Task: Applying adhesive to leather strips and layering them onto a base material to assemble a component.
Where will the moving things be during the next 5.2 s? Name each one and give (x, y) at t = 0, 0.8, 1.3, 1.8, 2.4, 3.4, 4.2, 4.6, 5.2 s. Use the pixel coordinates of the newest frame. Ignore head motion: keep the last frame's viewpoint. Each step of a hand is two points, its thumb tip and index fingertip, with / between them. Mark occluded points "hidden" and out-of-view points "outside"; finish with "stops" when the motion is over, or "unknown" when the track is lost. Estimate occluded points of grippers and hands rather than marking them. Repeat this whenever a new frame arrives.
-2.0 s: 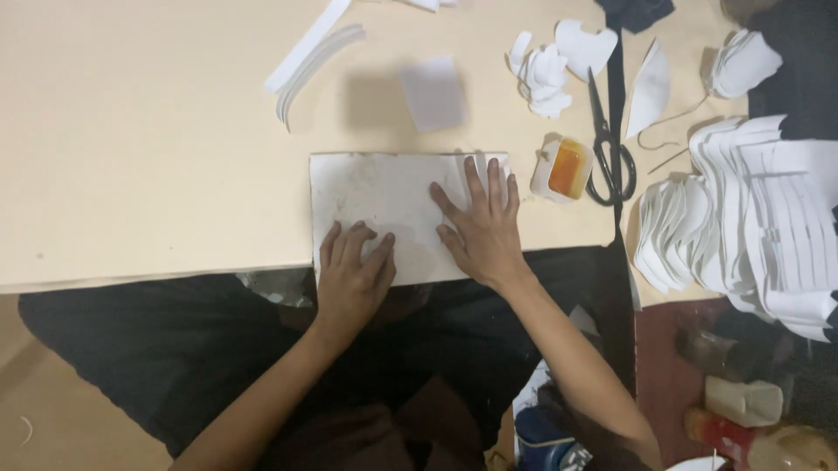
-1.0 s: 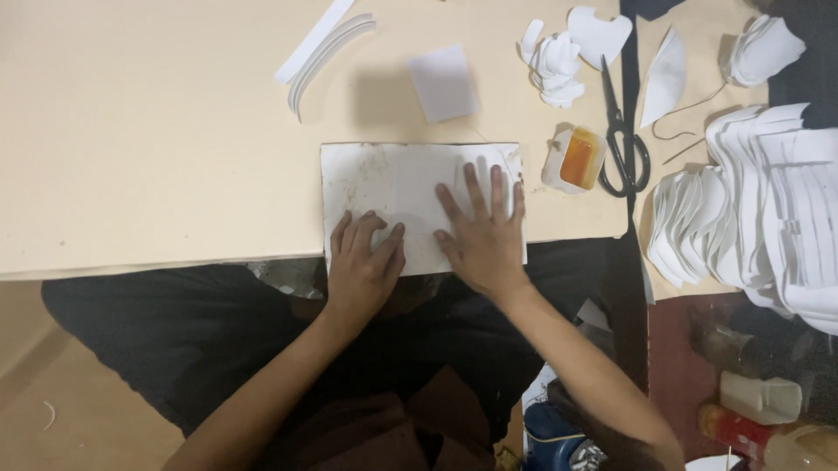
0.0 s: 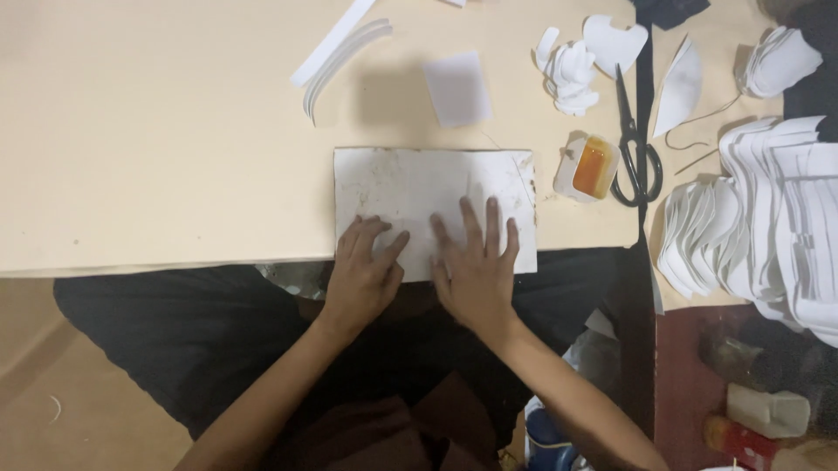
left hand: (392, 257)/(407, 236) (383, 253)/(397, 241) (384, 254)/(401, 234) (387, 256)/(407, 239) (386, 254)/(406, 238) (380, 251)/(392, 245) (385, 256)/(403, 237) stops
right hand: (435, 258)/(432, 218) (417, 234)/(407, 193) (435, 255)/(431, 218) (572, 175)/(584, 170) (606, 209)/(608, 204) (412, 261)/(410, 219) (410, 243)/(404, 204) (417, 258)/(411, 217) (459, 275)/(454, 237)

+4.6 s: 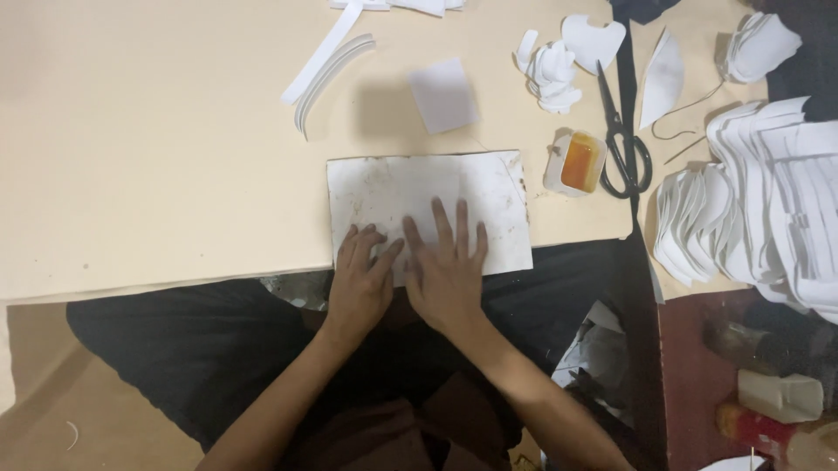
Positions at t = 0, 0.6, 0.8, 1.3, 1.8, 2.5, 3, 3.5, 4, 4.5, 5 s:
white leather strip: (323, 52) (323, 52) (323, 52) (323, 52) (323, 52) outside (454, 250) (467, 179) (460, 181) stops
left hand: (385, 260)/(400, 243) (383, 262)/(400, 243) (383, 260)/(400, 243) (382, 259)/(400, 244) (387, 228)/(384, 220) (266, 21)/(263, 3) (413, 246)/(414, 244) (411, 177)/(408, 175) (404, 178)/(396, 180) stops
right hand: (412, 261)/(403, 221) (455, 275)/(447, 238) (441, 273)/(428, 236) (458, 276)/(456, 243) (510, 195)/(550, 152) (546, 239)/(584, 210) (481, 258)/(503, 202) (496, 178)/(527, 134) (487, 181)/(512, 140) (483, 179)/(509, 144) (487, 183)/(517, 144)

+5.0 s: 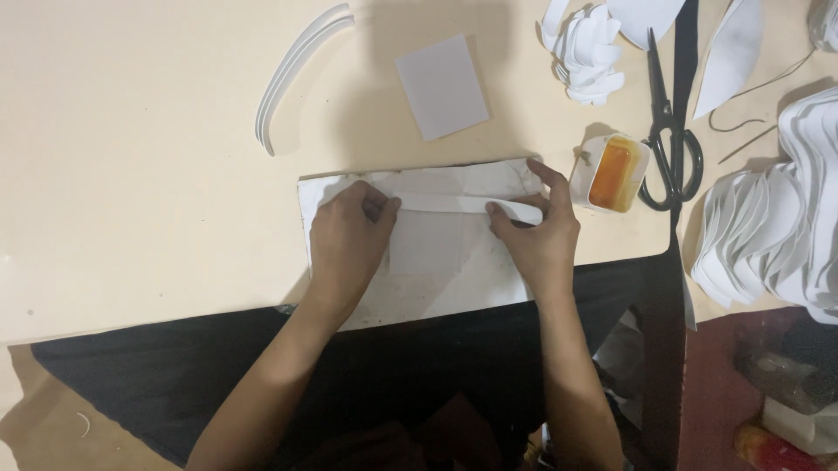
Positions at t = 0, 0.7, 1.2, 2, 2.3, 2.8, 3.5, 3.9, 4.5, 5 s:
white leather strip: (458, 203) (459, 196) (461, 195) (453, 195) (469, 196) (475, 199) (459, 201) stops
white leather strip: (284, 63) (284, 63) (284, 63) (284, 63) (284, 63) (284, 63) (327, 100) (443, 291) (437, 224) (431, 222)
left hand: (391, 205)/(380, 204) (391, 207)/(380, 204) (383, 215)/(378, 204) (387, 200)/(374, 197) (386, 198)/(372, 197) (312, 132)/(300, 144) (307, 111)/(324, 84) (409, 282)/(406, 292) (353, 202)/(394, 213) (361, 207)/(393, 210)
right hand: (495, 209)/(535, 160) (431, 197)/(492, 127) (432, 200)/(488, 126) (408, 204)/(473, 115) (442, 201)/(517, 126) (464, 203)/(499, 129) (550, 276)/(642, 236) (475, 290)/(498, 207) (447, 222)/(460, 171) (434, 222)/(446, 172)

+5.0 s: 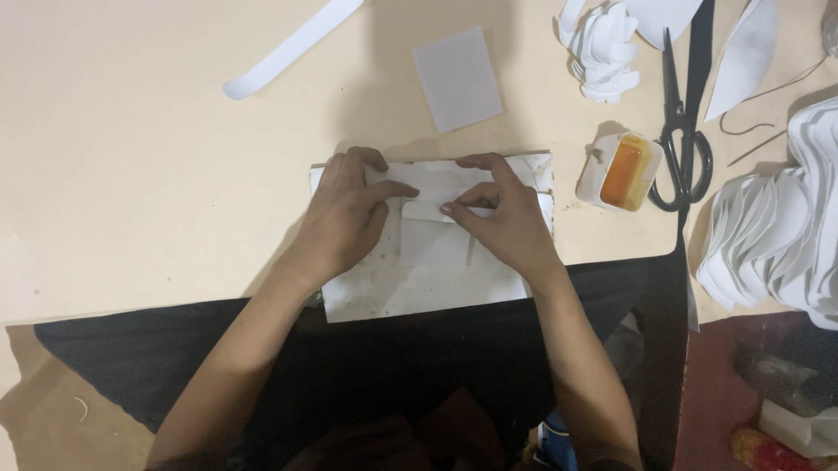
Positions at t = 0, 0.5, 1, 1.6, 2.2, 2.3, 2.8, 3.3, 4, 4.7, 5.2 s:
white leather strip: (445, 212) (463, 213) (462, 214) (461, 213) (463, 213) (473, 214) (479, 221) (473, 232) stops
white leather strip: (293, 48) (293, 48) (293, 48) (293, 48) (293, 48) (293, 48) (293, 48) (318, 36) (518, 408) (449, 252) (440, 242)
left hand: (374, 196)/(405, 200) (394, 201)/(405, 198) (406, 205)/(408, 194) (404, 207)/(406, 193) (404, 209)/(407, 192) (401, 207)/(405, 190) (406, 201)/(408, 192) (291, 57)/(286, 40) (485, 316)/(472, 313) (374, 216)/(407, 217) (386, 214)/(408, 213)
right hand: (446, 213)/(460, 164) (446, 213)/(459, 164) (468, 217)/(479, 168) (477, 217)/(489, 172) (423, 213)/(474, 129) (444, 212)/(500, 133) (452, 215)/(499, 129) (571, 247)/(607, 218) (474, 291)/(525, 222) (445, 238)/(460, 195) (439, 238)/(451, 194)

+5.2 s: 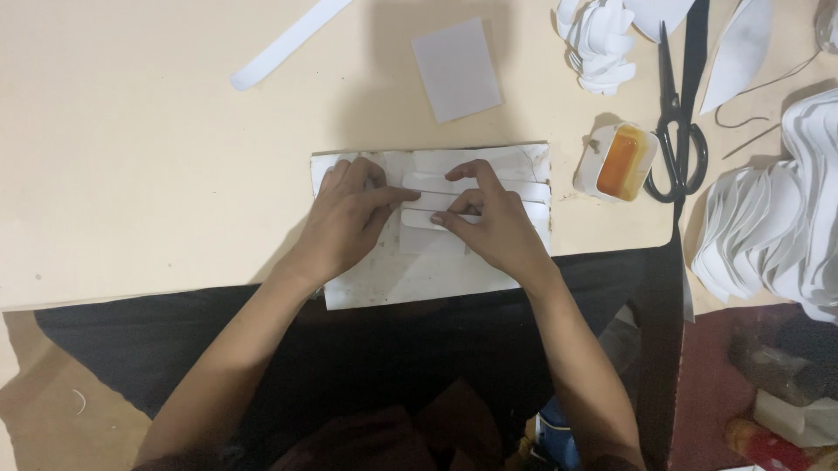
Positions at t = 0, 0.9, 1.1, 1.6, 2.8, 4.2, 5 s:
white leather strip: (439, 220) (462, 222) (462, 221) (451, 224) (459, 271) stops
white leather strip: (291, 39) (291, 39) (291, 39) (291, 39) (316, 2) (436, 258) (442, 259)
left hand: (385, 202)/(407, 201) (403, 210)/(407, 199) (402, 212)/(407, 199) (403, 212)/(408, 198) (292, 39)/(288, 33) (377, 228)/(406, 226) (401, 229)/(405, 222)
right hand: (438, 224)/(450, 182) (475, 226)/(489, 192) (476, 226)/(491, 190) (403, 217)/(451, 116) (551, 234)/(604, 193) (438, 240)/(450, 210) (442, 245)/(457, 212)

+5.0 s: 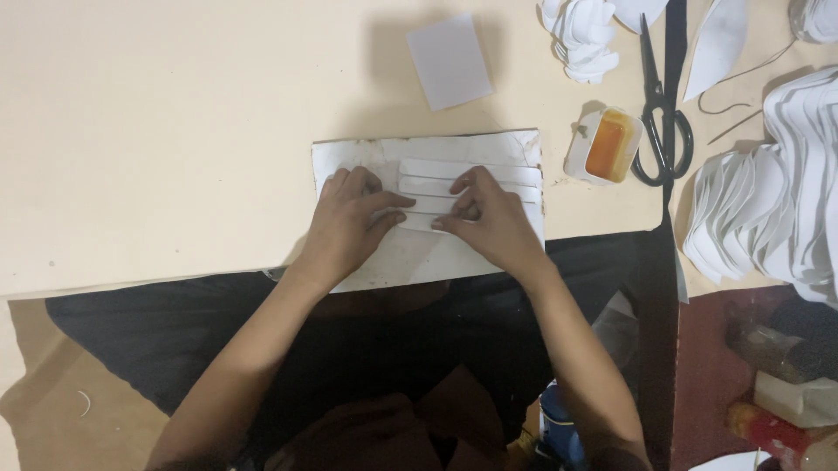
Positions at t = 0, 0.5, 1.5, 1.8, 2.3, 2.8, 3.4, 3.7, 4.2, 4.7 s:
white leather strip: (458, 169) (458, 169) (458, 169) (458, 169) (489, 168) (438, 231) (468, 236) stops
white leather strip: (443, 187) (443, 187) (443, 187) (443, 187) (478, 188) (421, 229) (455, 243) stops
white leather strip: (443, 205) (443, 205) (443, 205) (443, 205) (483, 231) (408, 241) (475, 264) stops
white leather strip: (437, 222) (457, 223) (463, 232) (471, 238) (475, 259) (390, 242) (437, 313) stops
translucent square base sheet: (427, 237) (427, 237) (427, 237) (427, 234) (419, 140) (405, 147) stops
translucent square base sheet: (449, 62) (449, 62) (449, 62) (449, 62) (449, 62) (449, 62) (449, 62) (449, 62) (452, 64) (491, 191)
left hand: (399, 212)/(404, 205) (399, 214)/(403, 207) (401, 214)/(406, 204) (406, 198)/(381, 173) (397, 151)/(397, 132) (424, 318)/(423, 275) (462, 233)/(453, 170) (444, 149)/(425, 90) (445, 77)/(428, 27) (485, 187)/(494, 147)
right hand: (439, 225)/(453, 194) (464, 225)/(480, 195) (443, 225)/(503, 140) (446, 226)/(505, 137) (512, 237)/(575, 197) (498, 245)/(531, 214) (576, 180)/(625, 145) (553, 179)/(599, 133) (606, 182)/(630, 173) (615, 214)/(615, 232)

